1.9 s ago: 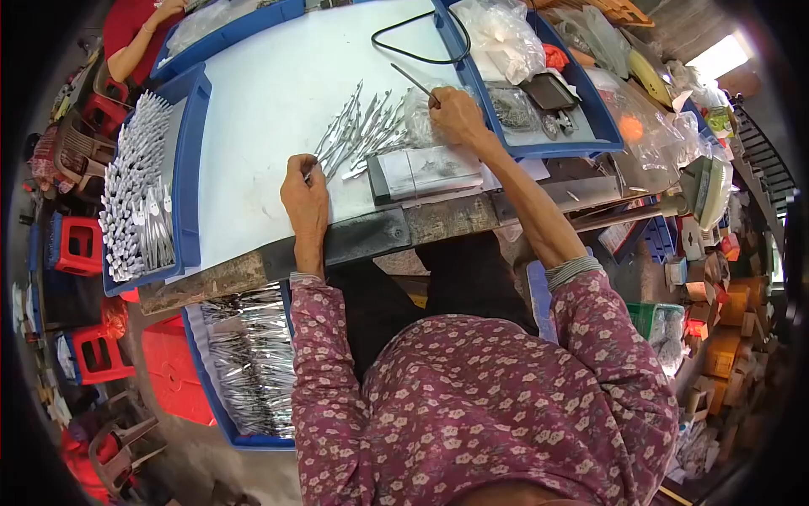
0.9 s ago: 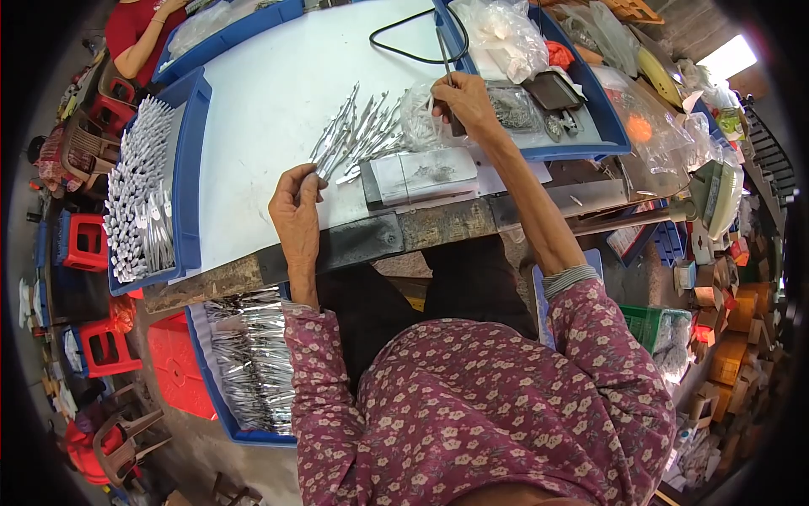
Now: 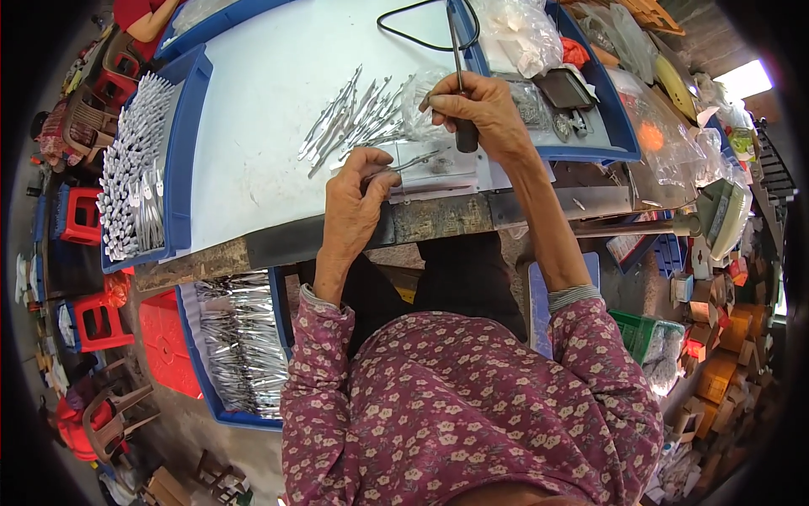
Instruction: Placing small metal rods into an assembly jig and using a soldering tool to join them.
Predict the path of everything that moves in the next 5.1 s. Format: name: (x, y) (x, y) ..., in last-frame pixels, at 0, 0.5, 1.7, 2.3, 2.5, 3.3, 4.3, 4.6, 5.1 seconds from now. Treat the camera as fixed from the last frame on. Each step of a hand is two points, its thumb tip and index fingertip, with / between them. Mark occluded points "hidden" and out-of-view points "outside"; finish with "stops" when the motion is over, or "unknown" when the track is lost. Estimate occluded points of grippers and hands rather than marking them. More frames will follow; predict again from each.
black-handled screwdriver-like tool: (461, 86) (457, 125) (474, 202) (470, 190) (450, 172) (481, 125) (426, 119) (429, 136) (488, 140)
slim silver metal rod: (407, 164) (417, 178) (410, 184) (409, 177) (398, 165) (401, 158) (388, 167) (394, 163) (410, 158)
left hand: (391, 174)/(387, 162) (402, 186)/(396, 161) (409, 189)/(410, 164) (405, 182)/(409, 159) (389, 167)/(387, 153) (376, 169)/(375, 162) (378, 171)/(375, 165) (378, 170)/(375, 167) (398, 165)/(395, 157)
right hand: (433, 100)/(431, 98) (439, 161)/(445, 154) (462, 184)/(431, 173) (462, 177)/(430, 171) (446, 162)/(420, 158) (448, 105)/(441, 92) (392, 138)/(408, 136) (402, 133)/(411, 131) (454, 139)/(462, 142)

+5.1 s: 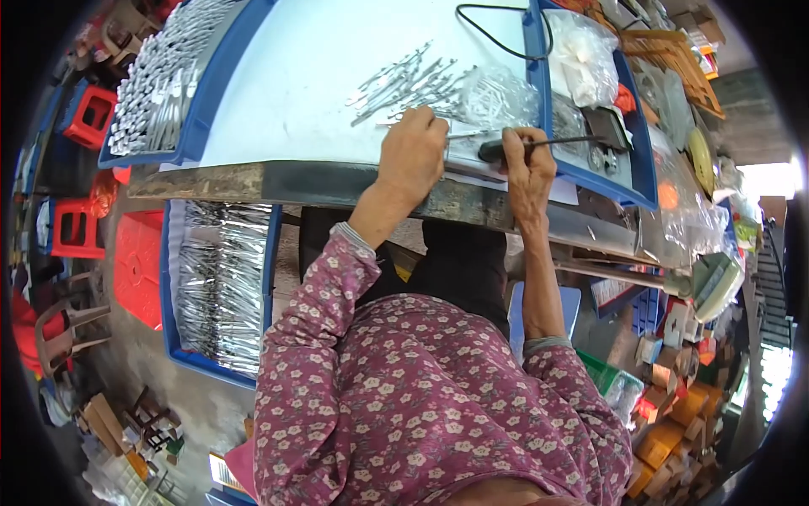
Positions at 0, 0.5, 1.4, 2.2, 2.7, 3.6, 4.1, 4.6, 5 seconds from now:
black-handled screwdriver-like tool: (536, 144) (529, 145) (539, 126) (508, 73) (504, 77) (531, 63) (540, 70) (538, 83) (526, 94)
slim silver metal rod: (460, 137) (315, 93) (339, 95) (330, 96) stops
slim silver metal rod: hidden hidden hidden hidden (360, 101) (368, 98) (513, 93) (525, 104) (517, 110)
left hand: (444, 140)/(443, 132) (299, 110)/(300, 108) (377, 87)/(371, 82) (385, 111)/(375, 105) (390, 115)/(377, 110) (404, 105)/(396, 100) (491, 108)/(487, 99) (499, 121)/(495, 115) (495, 124)/(491, 116)
right hand: (506, 133)/(510, 139) (508, 136)/(509, 137) (513, 121)/(515, 127) (508, 82)/(511, 77) (507, 84)/(512, 82) (521, 64)/(521, 57) (512, 69)/(508, 58) (513, 86)/(507, 72) (514, 101)/(506, 91)

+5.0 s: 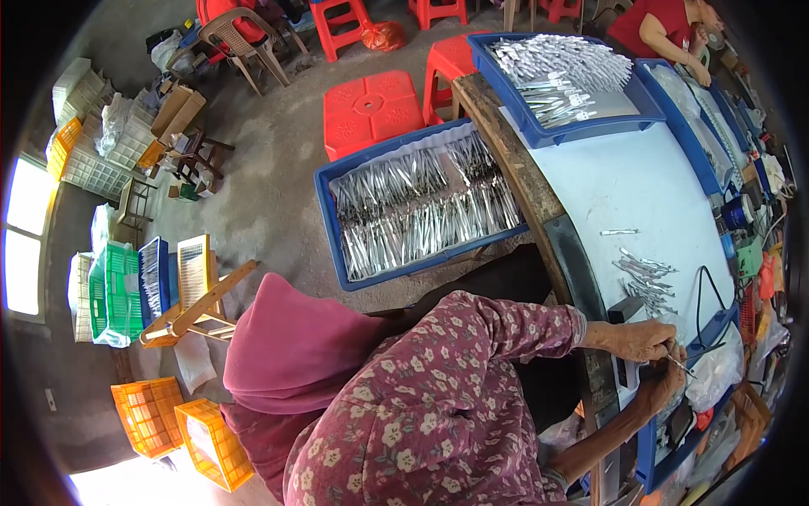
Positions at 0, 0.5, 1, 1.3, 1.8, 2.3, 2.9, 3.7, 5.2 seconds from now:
black-handled screwdriver-like tool: (683, 359) (679, 381) (668, 369) (666, 371) (661, 372) (655, 374) (648, 364) (625, 359) (669, 353)
slim silver metal rod: (676, 362) (658, 345) (647, 350) (644, 352) (639, 353) (635, 354) (625, 357) (627, 351) (636, 341)
left hand: (663, 356)/(664, 350) (646, 331)/(646, 328) (645, 348)/(646, 338) (646, 348)/(640, 340) (643, 348)/(636, 345) (639, 348)/(633, 350) (630, 324)/(623, 332) (630, 326)/(622, 335) (625, 330)/(628, 328)
right hand: (676, 356)/(677, 347) (681, 365)/(680, 356) (658, 355)/(665, 347) (651, 356)/(658, 349) (646, 358)/(655, 350) (641, 362)/(648, 354) (623, 359)/(630, 353) (617, 362)/(626, 355) (652, 344)/(661, 342)

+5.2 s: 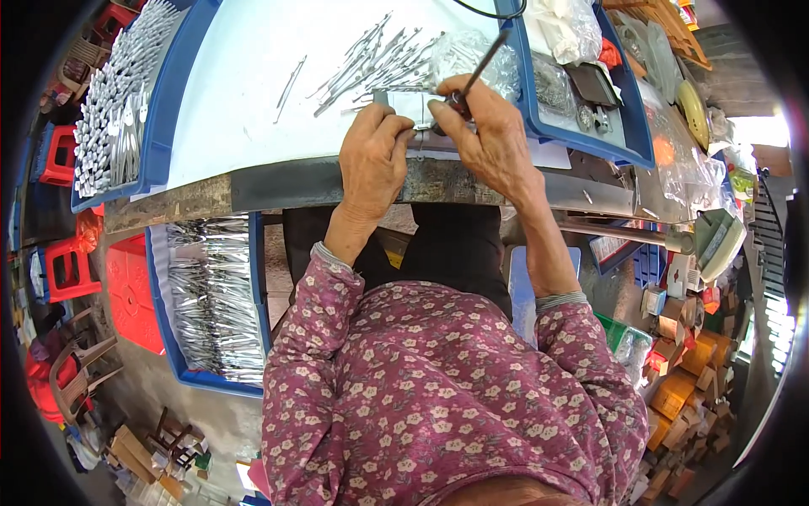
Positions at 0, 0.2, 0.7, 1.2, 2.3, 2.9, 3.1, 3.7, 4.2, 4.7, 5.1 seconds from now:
black-handled screwdriver-like tool: (470, 83) (514, 97) (525, 103) (537, 126) (542, 134) (481, 36) (452, 41) (458, 48) (505, 66) (471, 84) (445, 84)
slim silver metal rod: (423, 129) (424, 128) (467, 125) (474, 127) (294, 61) (286, 90) stops
slim silver metal rod: hidden hidden hidden hidden hidden (331, 79) (329, 78) (322, 73) (421, 119) (439, 141) (436, 145)
left hand: (406, 132)/(404, 128) (405, 135)/(403, 130) (405, 132)/(402, 129) (420, 133)/(420, 125) (319, 86)/(316, 87) (316, 96)/(313, 90) (310, 98)/(305, 92) (292, 102)/(285, 94) (386, 118)/(381, 104) (416, 134)/(412, 118) (407, 137)/(405, 124)
right hand: (439, 108)/(447, 90) (438, 98)/(454, 83) (483, 91)/(502, 86) (503, 119)/(506, 116) (504, 131)/(507, 126) (483, 55)/(475, 46) (465, 59)/(459, 52) (470, 65)/(468, 59) (478, 82)/(475, 77) (479, 113)/(478, 106) (450, 117)/(453, 111)

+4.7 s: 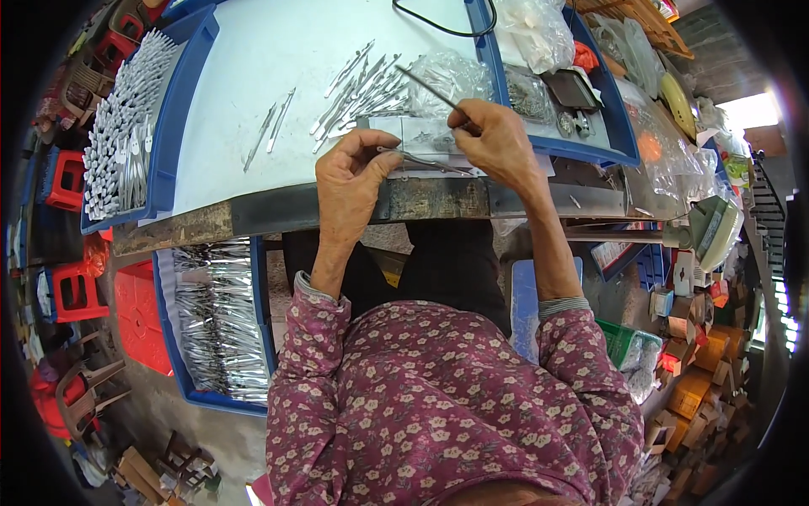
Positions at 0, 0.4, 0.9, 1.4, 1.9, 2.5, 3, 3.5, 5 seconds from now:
black-handled screwdriver-like tool: (449, 104) (425, 106) (422, 112) (414, 165) (409, 176) (414, 140) (449, 89) (452, 109) (482, 104)
slim silver metal rod: (420, 161) (414, 165) (405, 168) (386, 162) (391, 168) (393, 143) (400, 148) (395, 152) (412, 151)
left hand: (397, 155)/(394, 141) (390, 159)/(387, 147) (384, 159)/(383, 146) (383, 159)/(383, 144) (383, 161)/(381, 148) (381, 145)/(383, 133) (389, 151)/(387, 148) stops
right hand: (458, 131)/(457, 124) (432, 138)/(435, 131) (423, 149)/(419, 136) (425, 168)/(419, 156) (432, 176)/(420, 165) (438, 147)/(424, 138) (410, 105)/(403, 92) (418, 125)/(432, 106) (422, 116)/(439, 105)

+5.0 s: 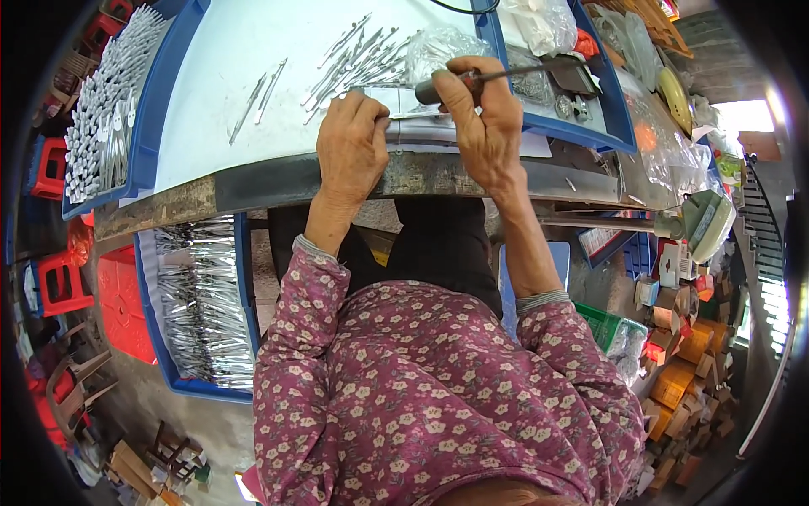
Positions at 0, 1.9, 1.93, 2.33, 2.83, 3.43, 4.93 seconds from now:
black-handled screwdriver-like tool: (487, 77) (495, 111) (495, 110) (492, 113) (487, 110) (493, 36) (427, 54)
slim silver metal rod: (415, 118) (262, 114) stops
slim silver metal rod: hidden hidden hidden hidden (327, 53) (340, 100) (404, 114)
left hand: (384, 119)/(382, 117) (319, 65)/(316, 61) (323, 62)/(319, 57) (320, 61)/(314, 61) (311, 65)/(306, 64) (324, 99)/(327, 92) (369, 124)/(369, 116)
right hand: (425, 85)/(441, 76) (452, 116)/(465, 107) (451, 116)/(463, 108) (448, 118)/(462, 108) (448, 116)/(461, 107) (472, 45)/(468, 46) (443, 66)/(446, 63)

